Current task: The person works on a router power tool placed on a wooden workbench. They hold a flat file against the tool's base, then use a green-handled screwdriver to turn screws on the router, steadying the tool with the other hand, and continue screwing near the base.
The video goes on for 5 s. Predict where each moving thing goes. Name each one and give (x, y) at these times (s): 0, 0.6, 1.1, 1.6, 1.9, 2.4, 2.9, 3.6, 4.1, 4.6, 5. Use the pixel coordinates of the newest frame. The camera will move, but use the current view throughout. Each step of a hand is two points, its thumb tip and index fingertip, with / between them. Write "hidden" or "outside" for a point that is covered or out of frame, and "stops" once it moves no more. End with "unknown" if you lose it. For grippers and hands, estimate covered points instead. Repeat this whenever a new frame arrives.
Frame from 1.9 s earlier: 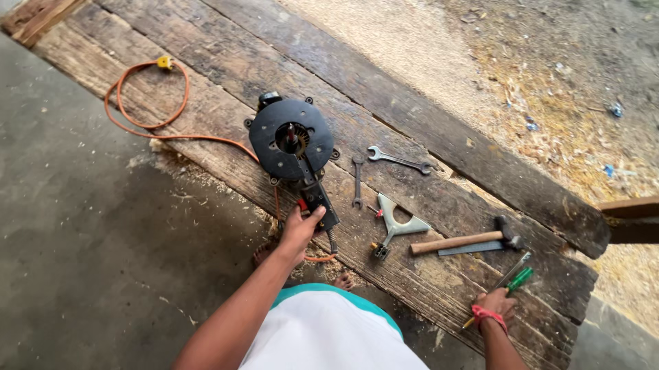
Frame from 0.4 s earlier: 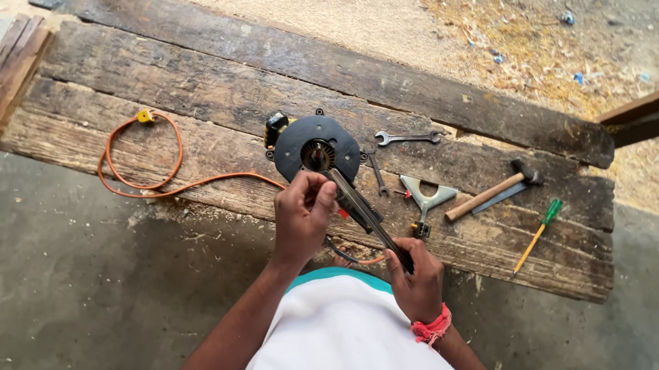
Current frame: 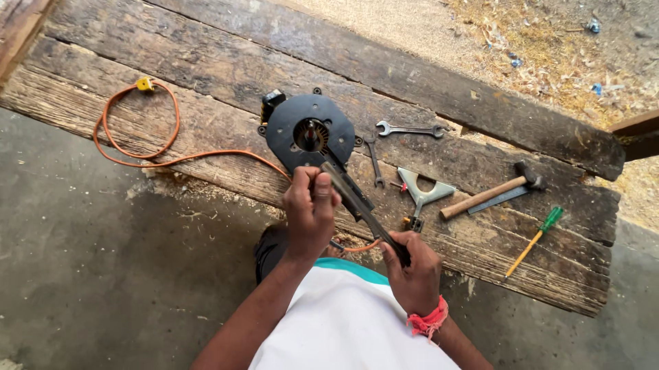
left hand: (325, 177)/(324, 190) (312, 172)/(320, 196) (315, 176)/(323, 201) (318, 176)/(324, 199) (331, 184)/(331, 197) (325, 175)/(326, 199) (333, 175)/(330, 182) (319, 170)/(321, 179) (319, 170)/(325, 187) (322, 171)/(322, 182) (316, 169)/(319, 177)

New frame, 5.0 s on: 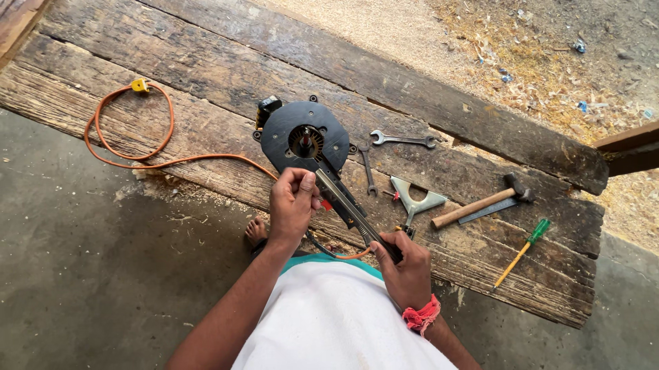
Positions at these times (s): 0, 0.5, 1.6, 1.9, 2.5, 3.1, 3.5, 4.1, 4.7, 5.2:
left hand: (311, 175)/(313, 183) (314, 175)/(317, 192) (291, 157)/(291, 162) (272, 138)/(267, 133) (274, 144)/(266, 134) (333, 180)/(327, 173) (328, 179)/(334, 199) (328, 195)/(326, 197) (330, 196)/(326, 203) (328, 191)/(328, 203)

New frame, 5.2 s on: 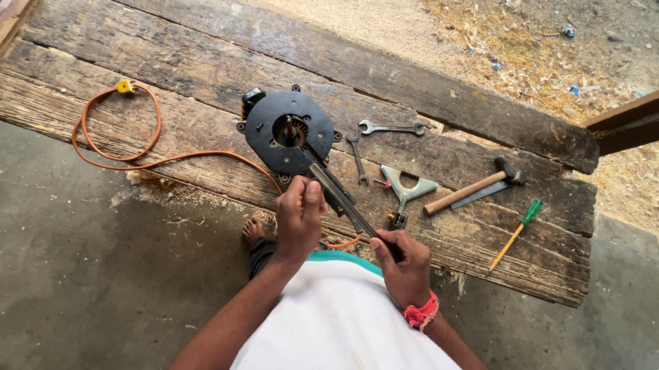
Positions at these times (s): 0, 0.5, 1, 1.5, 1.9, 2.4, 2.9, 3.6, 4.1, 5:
left hand: (318, 182)/(319, 194) (313, 178)/(319, 197) (312, 181)/(320, 196) (312, 182)/(319, 202) (313, 182)/(313, 197) (316, 186)/(314, 195) (311, 181)/(322, 199) (313, 181)/(317, 201) (321, 185)/(313, 183) (299, 182)/(307, 189)
right hand: (373, 240)/(378, 235) (370, 240)/(375, 235) (370, 240)/(376, 235) (369, 240)/(374, 235) (369, 240)/(373, 236) (369, 240)/(374, 236) (369, 238)/(373, 235) (368, 238)/(372, 236) (370, 236)/(373, 234) (376, 227)/(369, 224)

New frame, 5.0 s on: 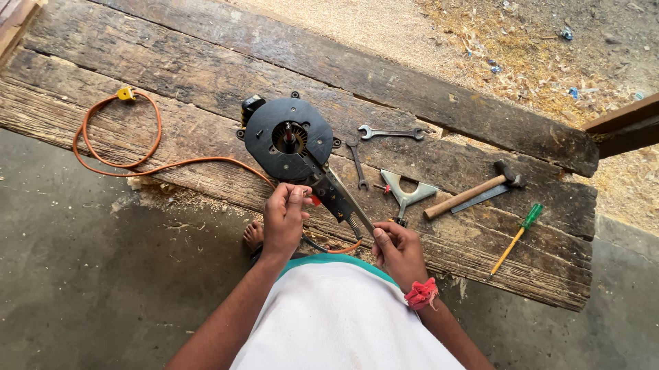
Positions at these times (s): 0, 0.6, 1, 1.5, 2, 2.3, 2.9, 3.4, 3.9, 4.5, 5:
long flat metal file: (359, 214) (344, 204) (343, 203) (340, 203) (341, 204) stops
left hand: (299, 187)/(307, 194) (310, 192)/(317, 200) (311, 193)/(316, 200) (310, 189)/(316, 199) (314, 192)/(315, 197) (310, 182)/(308, 179) (315, 172)/(315, 173) (321, 177)/(321, 174) (320, 181)/(321, 173) (319, 178)/(319, 159) (321, 178)/(317, 155)
right hand: (376, 231)/(369, 229) (367, 226)/(358, 225) (365, 227)/(356, 226) (363, 225)/(353, 224) stops

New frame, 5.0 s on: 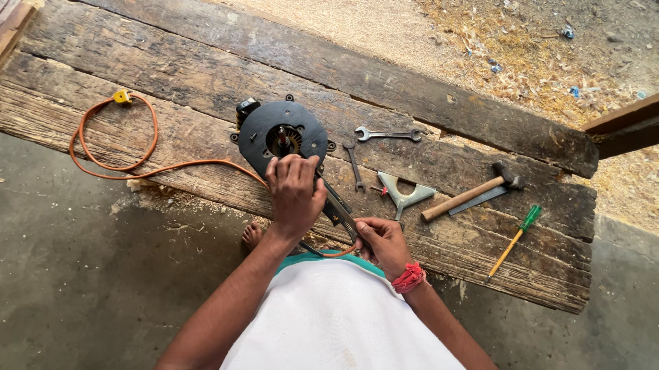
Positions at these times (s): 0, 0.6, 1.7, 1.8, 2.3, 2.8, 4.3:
long flat metal file: (343, 208) (343, 207) (344, 207) (344, 207) (345, 209) (363, 227) (351, 209)
green-handled screwdriver: (516, 237) (516, 237) (516, 237) (516, 237) (516, 237) (516, 237) (510, 213)
left hand: (318, 181)/(314, 157) (317, 180)/(314, 154) (301, 178)/(311, 184) (301, 175)/(314, 179) (305, 177)/(317, 177) stops
right hand: (359, 225)/(350, 222) (360, 225)/(350, 223) (362, 224)/(352, 222) (362, 224)/(353, 221) (361, 222)/(354, 219) (318, 180)/(320, 174) (501, 204)/(501, 206)

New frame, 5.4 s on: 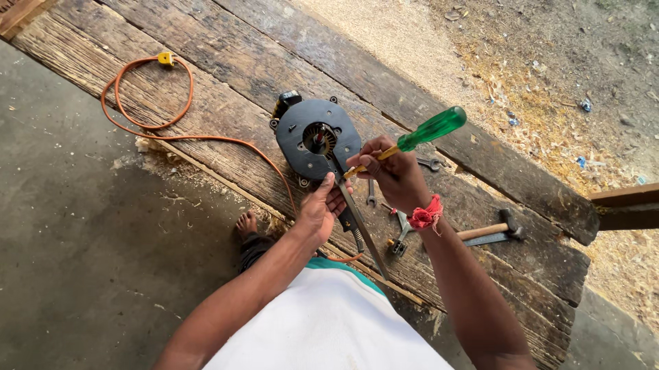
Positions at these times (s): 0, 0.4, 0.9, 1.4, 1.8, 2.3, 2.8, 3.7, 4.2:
green-handled screwdriver: (399, 147) (392, 148) (372, 148) stops
right hand: (364, 158)/(363, 157) (359, 159)/(357, 160) (351, 165)/(349, 154) (361, 159)/(357, 144) (360, 158)/(357, 146) (364, 155)/(357, 146) (362, 156)/(361, 150) stops

